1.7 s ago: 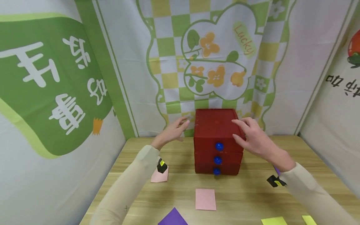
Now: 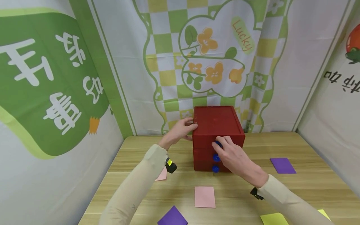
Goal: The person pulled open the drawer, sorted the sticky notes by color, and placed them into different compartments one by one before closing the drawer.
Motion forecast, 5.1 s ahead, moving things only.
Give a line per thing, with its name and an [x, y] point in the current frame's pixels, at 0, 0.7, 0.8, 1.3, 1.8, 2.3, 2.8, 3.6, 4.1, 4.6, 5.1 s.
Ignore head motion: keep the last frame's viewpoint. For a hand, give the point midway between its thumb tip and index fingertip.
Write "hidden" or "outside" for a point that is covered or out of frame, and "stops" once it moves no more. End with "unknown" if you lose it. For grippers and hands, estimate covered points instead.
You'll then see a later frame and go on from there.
red drawer with blue knob: [218, 142] [219, 142] [218, 142] [219, 144] [220, 146] [220, 150] [221, 153] [222, 156] stops
right hand: [210, 147] [210, 147] [210, 148] [210, 151] [211, 155] [211, 159] [212, 164] [214, 169] [213, 173] [213, 174] [230, 181]

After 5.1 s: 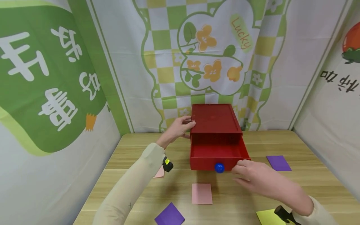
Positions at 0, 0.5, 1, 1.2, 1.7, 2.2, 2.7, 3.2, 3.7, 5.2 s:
yellow sticky note: [270, 218] [270, 218] [270, 218] [270, 218] [270, 218] [269, 214] [268, 215] [265, 192] [265, 162] [223, 129]
right hand: [228, 179] [244, 192] [252, 205] [254, 208] [255, 209] [255, 208] [254, 206] [256, 184] [260, 157] [219, 124]

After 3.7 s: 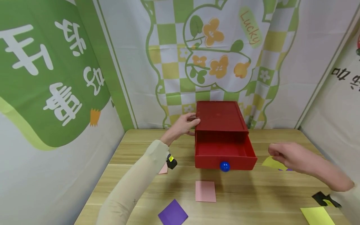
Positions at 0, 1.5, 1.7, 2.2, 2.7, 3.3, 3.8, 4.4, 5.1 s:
yellow sticky note: [274, 164] [231, 128] [223, 133] [214, 148] [210, 150] stops
right hand: [266, 157] [226, 123] [217, 129] [206, 141] [198, 149] [197, 145] [205, 143] [219, 146] [251, 140]

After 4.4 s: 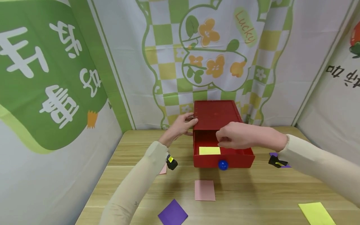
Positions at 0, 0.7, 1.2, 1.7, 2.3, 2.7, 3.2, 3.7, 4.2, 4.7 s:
yellow sticky note: [316, 214] [316, 214] [316, 214] [316, 214] [316, 214] [316, 214] [312, 209] [312, 210] [315, 211] [309, 209]
right hand: [216, 145] [248, 139] [264, 156] [275, 175] [290, 192] [294, 200] [296, 203] [301, 206] [303, 206] [294, 200]

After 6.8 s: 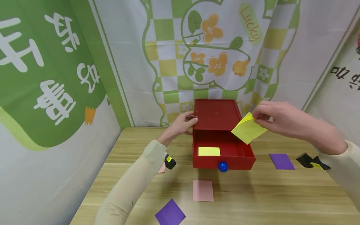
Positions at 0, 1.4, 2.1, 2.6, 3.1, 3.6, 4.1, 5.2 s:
red drawer with blue knob: [223, 154] [223, 154] [223, 154] [223, 154] [223, 154] [222, 153] [222, 149] [220, 140]
yellow sticky note: [249, 128] [226, 150] [227, 147] [227, 147] [227, 147] [227, 147] [227, 147] hidden
right hand: [250, 124] [221, 144] [220, 149] [218, 164] [216, 170] [214, 170] [214, 163] [212, 147]

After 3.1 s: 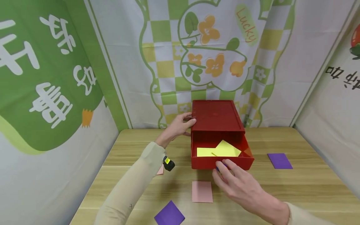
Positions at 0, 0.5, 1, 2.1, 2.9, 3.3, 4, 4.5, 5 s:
red drawer with blue knob: [221, 154] [221, 153] [220, 150] [218, 140] stops
right hand: [214, 171] [213, 171] [213, 163] [211, 148] [209, 144] [209, 149] [205, 160] [205, 157] [206, 156]

